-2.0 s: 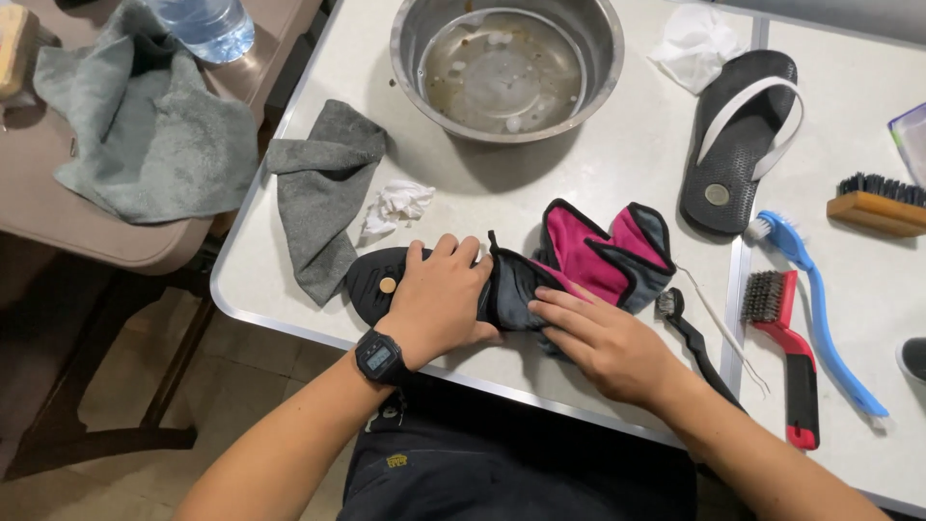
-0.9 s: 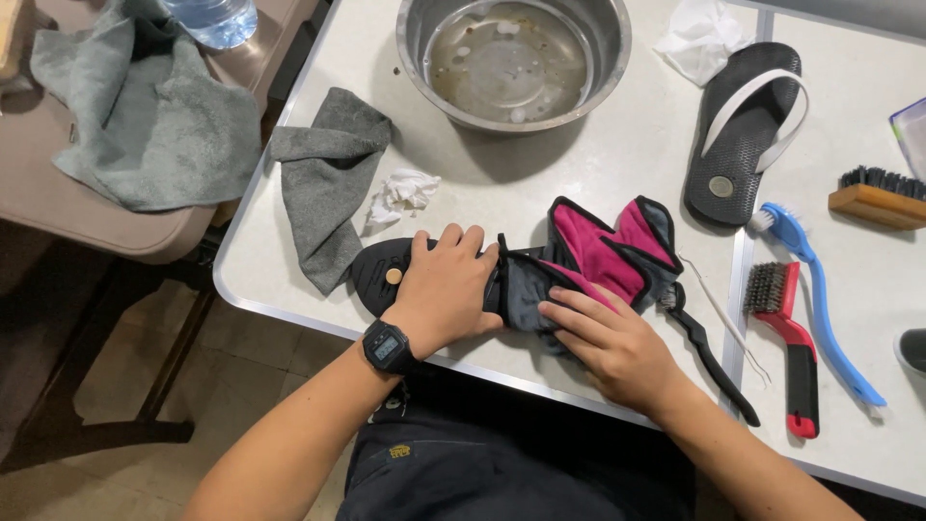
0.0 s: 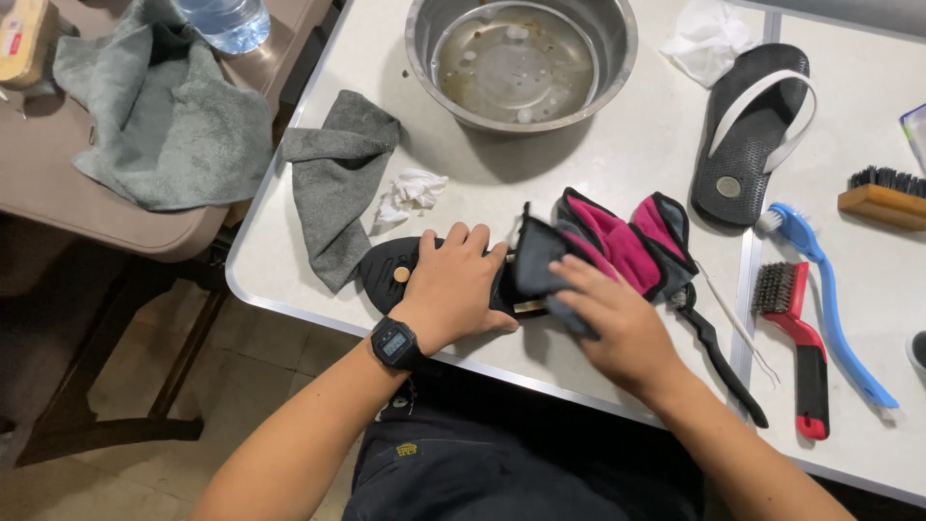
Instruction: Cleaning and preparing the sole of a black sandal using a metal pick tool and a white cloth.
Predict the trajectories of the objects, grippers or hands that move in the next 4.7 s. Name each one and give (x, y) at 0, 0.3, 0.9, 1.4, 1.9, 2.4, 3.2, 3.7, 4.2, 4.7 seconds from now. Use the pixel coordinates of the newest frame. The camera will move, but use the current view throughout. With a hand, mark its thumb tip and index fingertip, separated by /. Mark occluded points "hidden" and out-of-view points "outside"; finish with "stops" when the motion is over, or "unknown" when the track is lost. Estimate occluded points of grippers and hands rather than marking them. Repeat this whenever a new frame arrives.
pink and grey cloth: (605, 256) (606, 266) (626, 168) stops
metal pick tool: (739, 326) (739, 326) (736, 318) (733, 312) (809, 289) (724, 291) (679, 260) (672, 261) (669, 248) (663, 251)
black sandal with tan plugs: (475, 281) (476, 280) (485, 281) (526, 282) (536, 278) (536, 278) (528, 292) stops
left hand: (515, 330)/(501, 253) (513, 328)/(501, 252) (513, 330)/(511, 249) (553, 342)/(556, 260) (566, 336)/(581, 325) (548, 350)/(541, 279) (547, 341)/(554, 267) stops
right hand: (576, 312)/(562, 293) (594, 336)/(574, 334) (661, 203)/(676, 151) (737, 313)/(741, 320) (770, 302)/(757, 294) (699, 300)/(676, 295) (643, 272)/(633, 274) (634, 267)/(629, 281) (630, 259)/(628, 280) (625, 264)/(623, 276)

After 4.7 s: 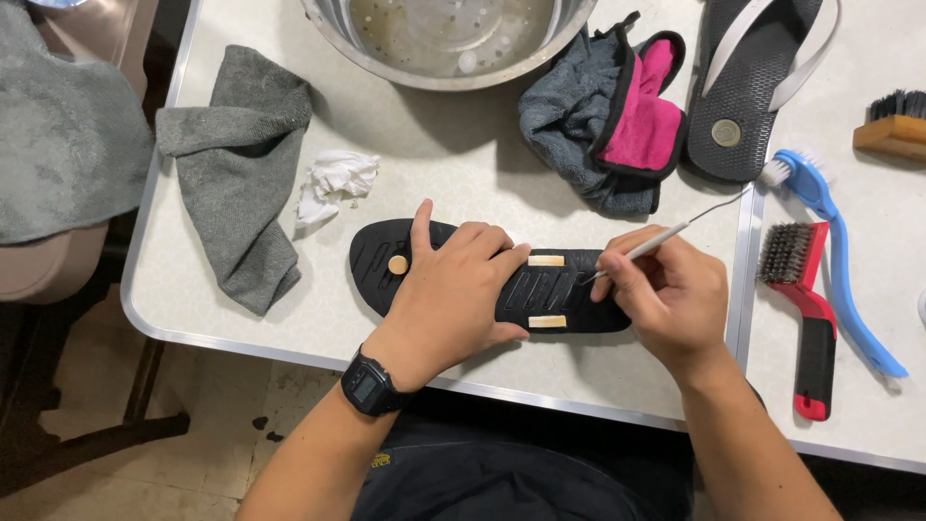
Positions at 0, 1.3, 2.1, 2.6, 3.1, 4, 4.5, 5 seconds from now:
metal pick tool: (654, 242) (663, 299) (700, 342) (691, 333) (685, 302) (659, 321) (660, 323) (638, 321)
right hand: (606, 249)/(604, 262) (610, 301)/(605, 310) (641, 331)/(631, 325) (633, 321)/(625, 324) (644, 302)/(630, 312) (612, 327)/(605, 313) (610, 317)/(592, 321) (603, 318)/(592, 321)

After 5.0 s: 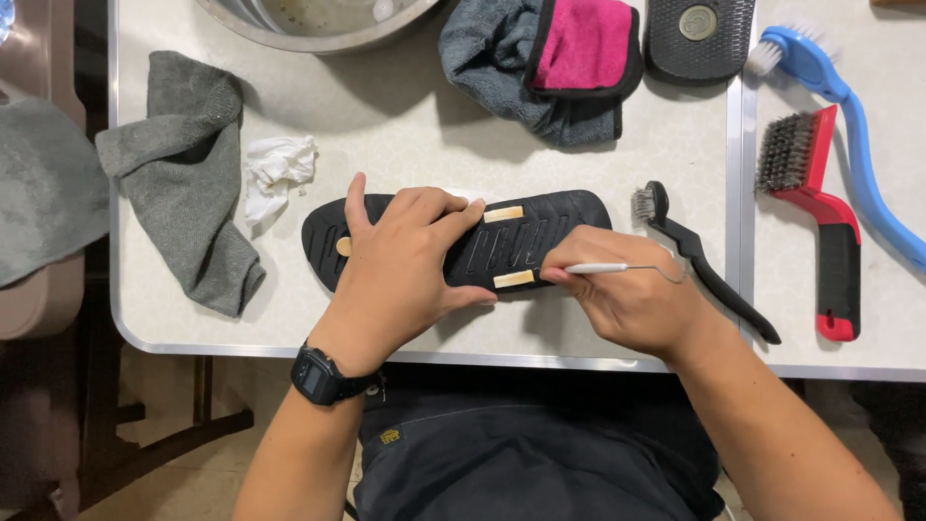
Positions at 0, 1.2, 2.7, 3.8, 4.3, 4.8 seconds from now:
metal pick tool: (596, 268) (574, 246) (834, 363) (817, 357) (646, 263) (590, 264)
black sandal with tan plugs: (456, 246) (458, 247) (460, 259) stops
left hand: (488, 305)/(480, 210) (488, 306)/(480, 212) outside (516, 331)/(547, 316) (527, 330)/(532, 299) (524, 322)/(535, 290)
right hand: (555, 271)/(550, 275) (544, 267)/(542, 267) (783, 332)/(718, 320) (728, 316)/(712, 313) (579, 266)/(568, 288) (542, 276)/(538, 283)

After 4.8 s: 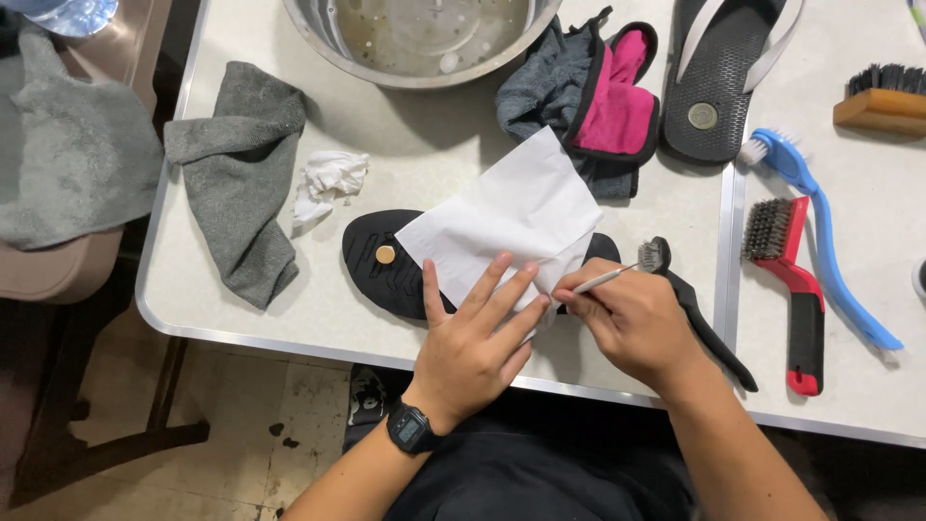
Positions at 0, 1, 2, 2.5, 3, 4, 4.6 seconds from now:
metal pick tool: (599, 279) (645, 311) (686, 353) (706, 356) (697, 358) (606, 238) (599, 223)
white wipe sheet: (506, 224) (507, 222) (508, 226) (523, 245) (457, 204) (502, 233) (499, 231)
left hand: (534, 326)/(548, 298) (537, 325)/(537, 298) (500, 324)/(534, 305) (539, 311)/(547, 320) (431, 214)/(425, 184) (529, 312)/(550, 303) (530, 310)/(549, 303)
right hand: (557, 284)/(551, 292) (575, 297)/(568, 302) (618, 314)/(608, 343) (646, 320)/(628, 334) (647, 319)/(651, 317) (569, 260)/(568, 269) (567, 244)/(571, 249)

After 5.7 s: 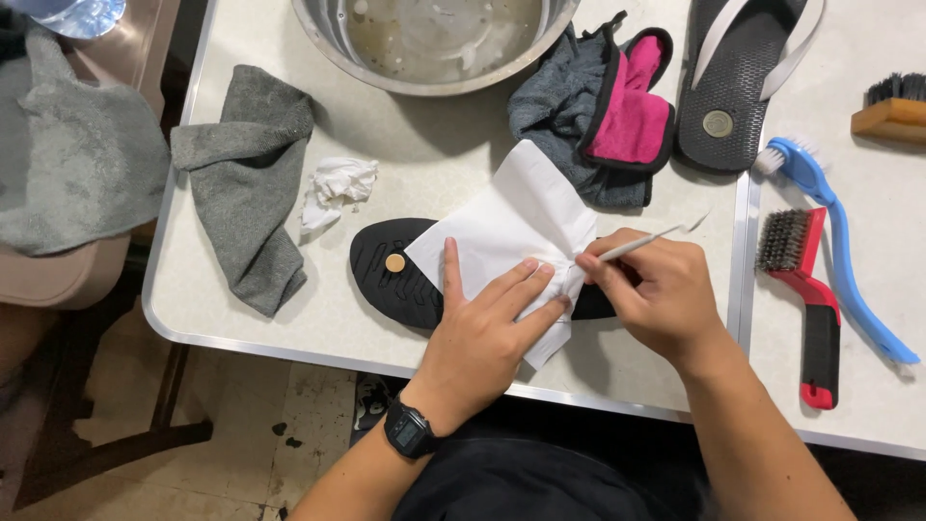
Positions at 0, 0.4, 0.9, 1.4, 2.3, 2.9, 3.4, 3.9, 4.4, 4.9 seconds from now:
metal pick tool: (627, 247) (647, 231) (652, 238) (615, 251) (642, 217) (646, 242) (773, 232) (727, 235) (656, 232) (627, 193)
white wipe sheet: (514, 236) (514, 236) (515, 236) (514, 235) (518, 235) (517, 235) (519, 217) (507, 217) (520, 227) (516, 227)
left hand: (537, 319)/(561, 304) (536, 319)/(560, 304) (537, 319)/(549, 314) (532, 315)/(535, 321) (545, 310)/(547, 316) (532, 321)/(577, 290) (521, 271)/(545, 256) (523, 258)/(526, 233) (543, 299)/(573, 279) (548, 304)/(570, 279)
right hand: (588, 257)/(587, 266) (600, 247)/(603, 268) (599, 251)/(604, 283) (576, 264)/(577, 285) (597, 229)/(595, 246) (596, 240)/(596, 257) (687, 209)/(678, 236) (658, 218)/(647, 240) (605, 233)/(598, 252) (587, 214)/(590, 228)

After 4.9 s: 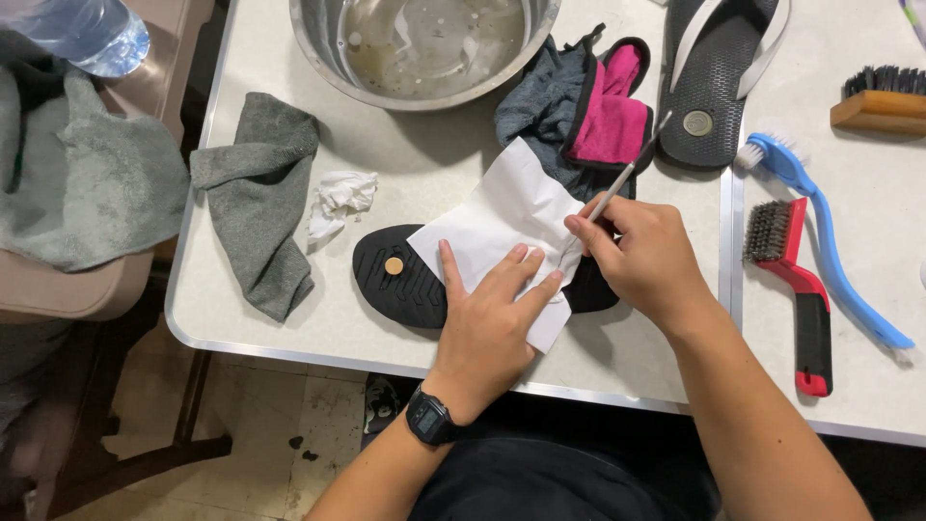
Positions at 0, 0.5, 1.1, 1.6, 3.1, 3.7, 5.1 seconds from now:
metal pick tool: (611, 192) (653, 226) (660, 241) (629, 283) (760, 349) (739, 359) (587, 319)
white wipe sheet: (506, 229) (507, 229) (507, 229) (505, 231) (502, 261) (370, 228) (481, 227)
left hand: (540, 300)/(560, 276) (539, 303)/(561, 277) (539, 305)/(566, 275) (529, 311)/(564, 274) (508, 303)/(528, 298) (317, 253)/(294, 215) (464, 313)/(495, 301)
right hand: (574, 214)/(578, 227) (598, 225)/(604, 248) (617, 243)/(602, 247) (591, 262)/(581, 271) (700, 303)/(671, 302) (684, 317)/(659, 314) (545, 288)/(541, 285)

